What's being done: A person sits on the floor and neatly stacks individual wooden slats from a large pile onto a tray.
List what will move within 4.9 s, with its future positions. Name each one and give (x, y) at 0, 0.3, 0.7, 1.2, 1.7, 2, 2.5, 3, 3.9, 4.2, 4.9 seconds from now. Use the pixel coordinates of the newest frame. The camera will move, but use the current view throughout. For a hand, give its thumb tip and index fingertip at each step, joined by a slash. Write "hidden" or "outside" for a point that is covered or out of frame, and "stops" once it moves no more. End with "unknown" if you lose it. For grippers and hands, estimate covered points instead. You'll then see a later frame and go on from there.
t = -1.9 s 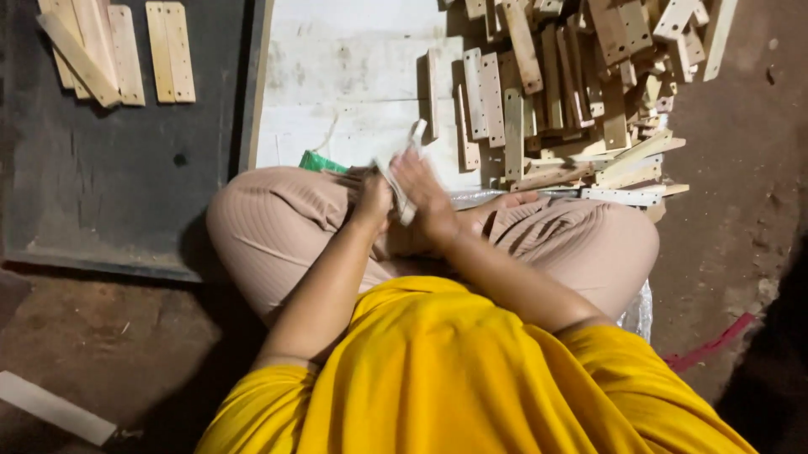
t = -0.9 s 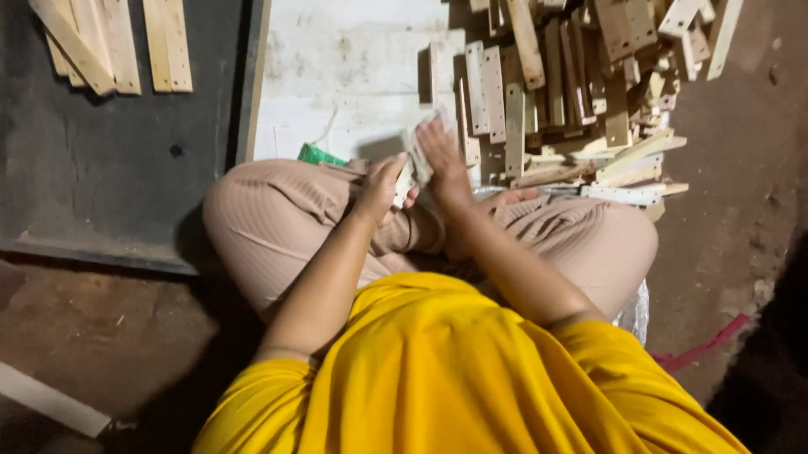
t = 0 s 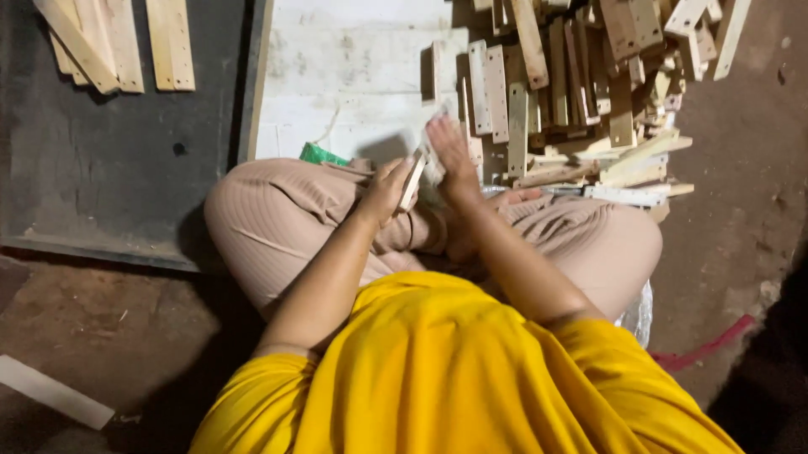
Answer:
sandpaper sheet: (433, 154) (422, 177) (450, 153) (442, 162) (425, 172) (417, 178) (434, 163) (429, 168) (428, 168) (421, 161) (444, 146)
pale wooden slat with holes: (414, 177) (401, 152) (418, 160) (415, 137) (431, 147) (422, 151) (417, 168) (414, 168) (408, 168) (427, 146) (419, 173)
left hand: (408, 158)/(417, 174) (389, 145)/(412, 149) (414, 156)/(413, 134) (423, 167)/(415, 172) (411, 182)/(417, 171) (405, 183)/(400, 175) (415, 190)/(415, 177) (418, 193)/(419, 187) (416, 176)/(418, 172) (416, 184)/(426, 165) (424, 187)/(423, 164)
right hand: (439, 162)/(428, 126) (429, 186)/(413, 162) (469, 165)/(450, 134) (418, 174)/(429, 163) (422, 188)/(412, 169) (417, 190)/(403, 162) (411, 192)/(420, 144) (431, 185)/(413, 146) (438, 195)/(412, 154) (420, 191)/(408, 160) (465, 161)/(435, 134)

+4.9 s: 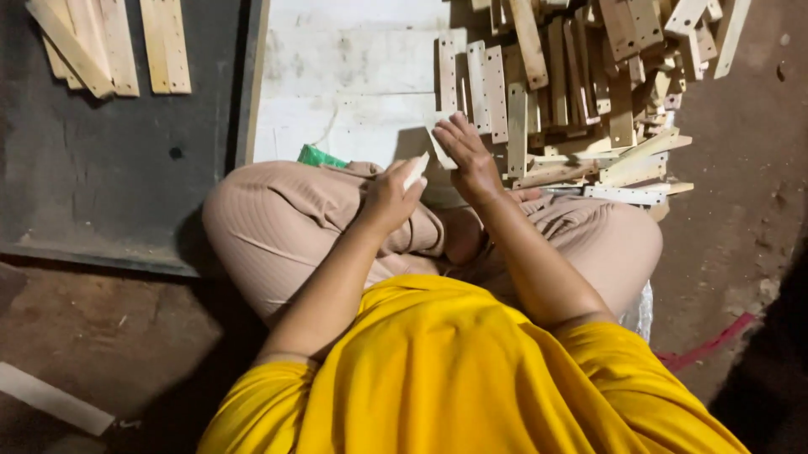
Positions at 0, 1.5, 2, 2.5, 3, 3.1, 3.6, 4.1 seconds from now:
sandpaper sheet: (443, 141) (412, 155) (422, 154) (434, 106) (422, 161) (438, 148) (504, 140) (439, 175)
pale wooden slat with holes: (418, 169) (429, 128) (401, 162) (311, 125) (128, 30) (144, 53) stops
tan wooden slat with holes: (448, 77) (448, 77) (448, 77) (448, 77) (448, 77) (448, 77) (457, 85) (451, 132)
left hand: (423, 183)/(422, 159) (406, 181)/(406, 171) (403, 177)/(400, 162) (337, 154)/(330, 153) (154, 77)/(148, 75) (140, 67)/(142, 70) (463, 114)/(445, 95) (422, 162)/(425, 166)
right hand: (464, 157)/(434, 129) (405, 193)/(400, 157) (439, 154)/(409, 131) (443, 120)/(420, 89) (436, 175)/(406, 150) (449, 161)/(431, 144) (499, 154)/(503, 136) (444, 175)/(423, 154)

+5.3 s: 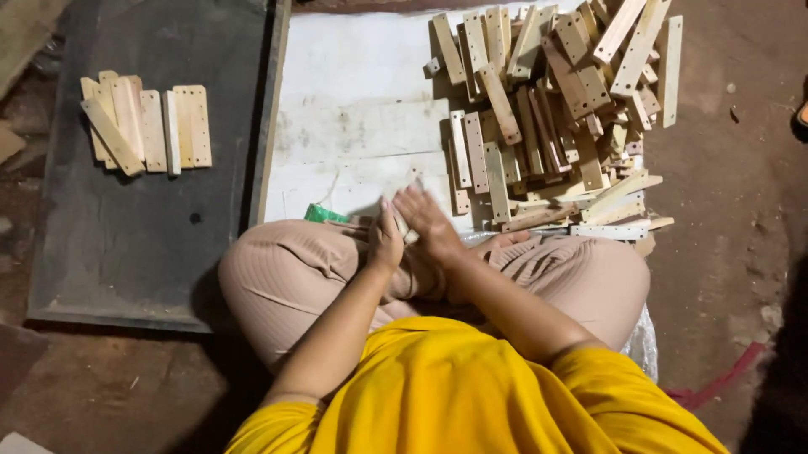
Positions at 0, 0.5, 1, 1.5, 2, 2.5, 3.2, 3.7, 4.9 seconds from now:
sandpaper sheet: (405, 217) (426, 178) (393, 216) (424, 184) (410, 203) (422, 209) (432, 201) (433, 215) (428, 199)
tan wooden slat with holes: (409, 192) (412, 211) (397, 193) (403, 220) (390, 218) (402, 224) (410, 216) (405, 204) (412, 214)
left hand: (385, 205)/(396, 200) (408, 220)/(395, 198) (382, 194)/(388, 193) (402, 207)/(407, 222) (396, 192)/(399, 216) (401, 206)/(408, 225) (406, 203)/(412, 230) (387, 189)/(413, 209) (409, 230)/(419, 216)
right hand: (401, 230)/(395, 200) (432, 194)/(417, 158) (396, 230)/(386, 209) (434, 194)/(422, 160) (406, 189)/(401, 174) (437, 233)/(415, 194) (435, 205)/(421, 182) (428, 206)/(421, 197) (435, 210)/(420, 183)

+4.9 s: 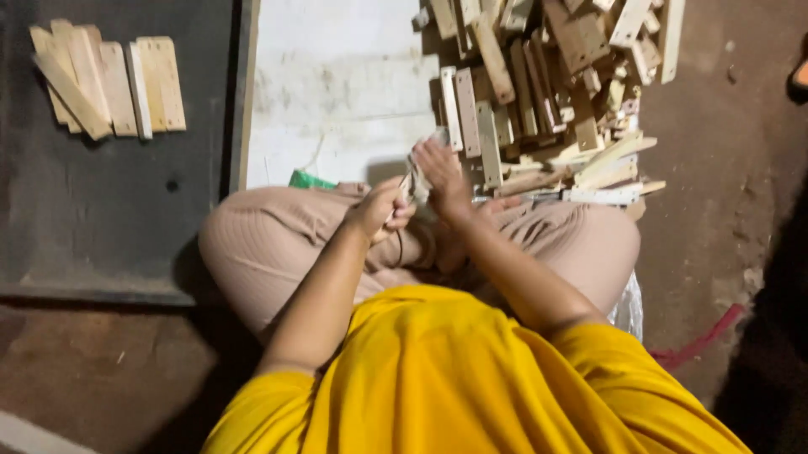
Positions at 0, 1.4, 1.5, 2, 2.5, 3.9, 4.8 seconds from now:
sandpaper sheet: (423, 170) (410, 190) (410, 189) (427, 162) (402, 184) (488, 131) (410, 188)
tan wooden slat with holes: (407, 187) (390, 191) (394, 192) (398, 182) (391, 183) (128, 104) (128, 104)
light wooden slat with holes: (452, 154) (452, 154) (452, 154) (452, 154) (452, 154) (436, 146) (401, 184)
left hand: (404, 204)/(413, 188) (400, 202)/(399, 193) (402, 201)/(397, 193) (404, 198)/(399, 187) (387, 201)/(386, 188) (440, 150)/(435, 144) (394, 200)/(398, 176)
right hand: (430, 181)/(413, 153) (419, 194)/(395, 175) (412, 201)/(395, 183) (441, 177)/(416, 147) (406, 190)/(385, 172) (487, 145)/(485, 124) (421, 193)/(398, 168)

